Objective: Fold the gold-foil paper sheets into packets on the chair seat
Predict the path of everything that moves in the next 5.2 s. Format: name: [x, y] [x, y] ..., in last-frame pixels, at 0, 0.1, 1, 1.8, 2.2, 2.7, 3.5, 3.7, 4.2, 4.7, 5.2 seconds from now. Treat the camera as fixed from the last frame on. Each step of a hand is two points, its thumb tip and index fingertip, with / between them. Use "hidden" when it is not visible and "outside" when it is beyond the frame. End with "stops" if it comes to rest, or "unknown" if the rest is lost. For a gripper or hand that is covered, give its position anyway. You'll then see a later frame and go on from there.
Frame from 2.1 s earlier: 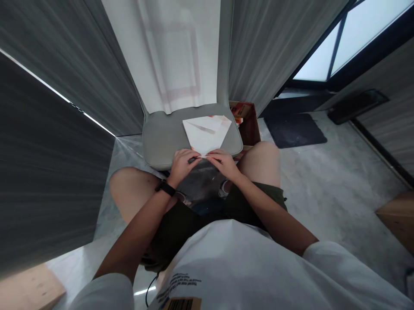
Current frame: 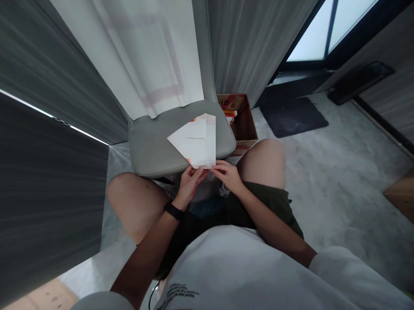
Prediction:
folded white and orange gold-foil paper: [197, 142] [197, 142] [196, 145] [194, 142] [193, 142] [192, 142] [183, 148] [182, 149] [182, 148] [182, 148] [186, 147]
left hand: [203, 167]/[201, 165] [203, 170]/[201, 166] [211, 182]/[206, 166] [204, 172]/[203, 166] [196, 164]/[199, 164] [201, 168]/[199, 166] [204, 168]/[201, 165] stops
right hand: [210, 169]/[207, 169] [211, 171]/[208, 170] [211, 174]/[207, 171] [208, 172]/[205, 171] [209, 171]/[205, 169] [206, 170]/[203, 170] [210, 165]/[209, 159] [209, 163]/[210, 157] [208, 164]/[210, 160] [205, 166]/[209, 173] [208, 166]/[208, 173]

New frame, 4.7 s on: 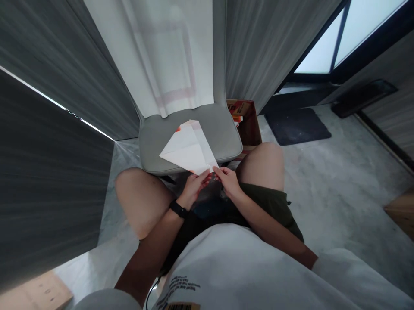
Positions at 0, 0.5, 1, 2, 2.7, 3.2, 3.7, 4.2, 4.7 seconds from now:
folded white and orange gold-foil paper: [190, 148] [193, 147] [194, 148] [193, 151] [190, 151] [196, 135] [196, 135] [196, 138] [197, 143]
left hand: [211, 170]/[209, 172] [211, 169]/[213, 172] [208, 167]/[209, 169] [211, 171]/[208, 170] [211, 165]/[209, 167] [181, 156]/[186, 161] [158, 127]/[151, 111] [171, 134]/[173, 128] [179, 155]/[177, 138]
right hand: [212, 166]/[215, 174] [215, 167]/[214, 174] [217, 168]/[214, 176] [212, 175]/[210, 183] [211, 167]/[212, 176] [225, 117]/[229, 118] [223, 123]/[217, 115] [215, 121]/[210, 111] [215, 144]/[211, 131]

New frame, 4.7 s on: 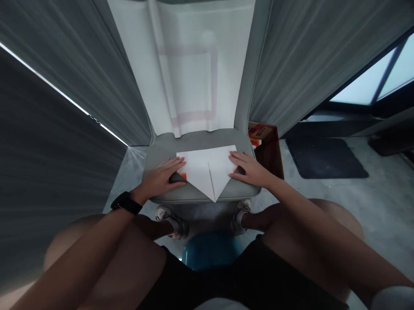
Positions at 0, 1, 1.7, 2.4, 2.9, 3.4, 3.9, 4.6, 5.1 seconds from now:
folded white and orange gold-foil paper: [209, 170] [211, 186] [209, 180] [209, 178] [209, 178] [210, 178] [212, 177] [209, 176] [207, 175]
left hand: [186, 184]/[187, 163] [178, 189]/[184, 175] [178, 177]/[182, 176] [176, 173]/[176, 178] [177, 171]/[175, 179] [178, 169]/[174, 177] [178, 169]/[173, 173] [195, 177]/[202, 169] [204, 177]/[205, 165]
right hand: [229, 176]/[226, 158] [239, 186]/[232, 175] [236, 171]/[234, 173] [238, 171]/[240, 175] [237, 167]/[241, 175] [237, 166]/[241, 174] [237, 166]/[241, 172] [236, 166]/[239, 172] [235, 164]/[237, 170]

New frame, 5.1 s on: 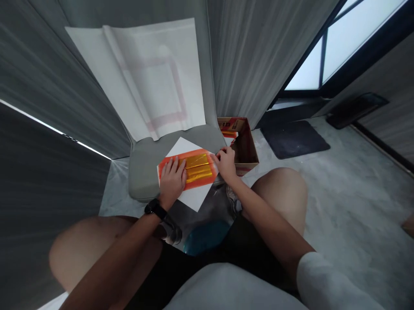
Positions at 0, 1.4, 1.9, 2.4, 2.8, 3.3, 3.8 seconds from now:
left hand: [185, 171]/[185, 160] [189, 165]/[187, 160] [189, 166]/[184, 155] [178, 166]/[173, 155] [174, 167]/[162, 156] [177, 170]/[176, 154] [172, 182]/[168, 168]
right hand: [212, 154]/[215, 159] [214, 149]/[214, 143] [195, 168]/[199, 156] [199, 167]/[206, 154] [202, 169]/[212, 155] [194, 171]/[201, 154] [211, 170]/[211, 156]

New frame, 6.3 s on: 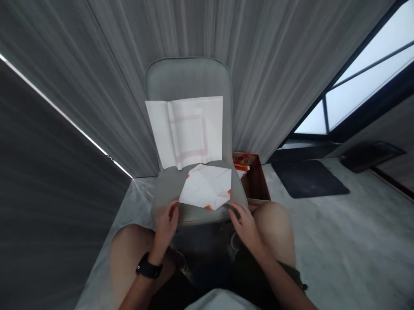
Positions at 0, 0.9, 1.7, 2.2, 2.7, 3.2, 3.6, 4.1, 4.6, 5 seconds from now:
folded white and orange gold-foil paper: [207, 186] [204, 187] [204, 200] [204, 201] [205, 199] [205, 199] [203, 199] [203, 198] [202, 201] [206, 205]
left hand: [178, 208]/[179, 203] [185, 178]/[187, 172] [186, 184]/[182, 188] [238, 272]/[223, 295] [195, 190]/[190, 202] [182, 181]/[180, 191] [193, 214]/[185, 221] [172, 201]/[183, 190] [171, 207]/[182, 196] [180, 222]/[183, 208]
right hand: [231, 211]/[227, 203] [226, 212]/[222, 198] [231, 212]/[223, 204] [226, 219]/[220, 211] [229, 230]/[221, 225] [236, 218]/[229, 214] [227, 215]/[221, 206] [221, 221]/[219, 203] [225, 216]/[219, 203] [233, 207]/[225, 206]

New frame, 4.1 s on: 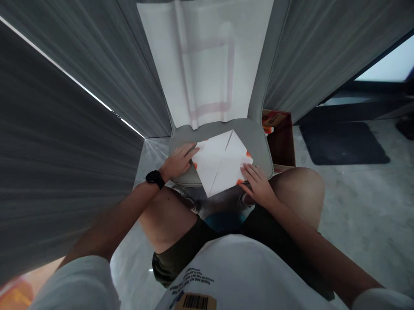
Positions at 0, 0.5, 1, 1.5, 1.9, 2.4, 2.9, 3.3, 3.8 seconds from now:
folded white and orange gold-foil paper: [222, 162] [220, 165] [225, 169] [225, 172] [225, 168] [226, 156] stops
left hand: [188, 163]/[199, 152] [188, 169]/[198, 158] [198, 183]/[200, 171] [193, 178]/[198, 173] [193, 176]/[198, 174] [195, 165]/[196, 167] stops
right hand: [240, 184]/[239, 168] [245, 181]/[240, 167] [255, 172]/[246, 170] [254, 177]/[245, 174] [255, 177]/[248, 175] [253, 166]/[251, 171] [252, 164]/[253, 170] stops

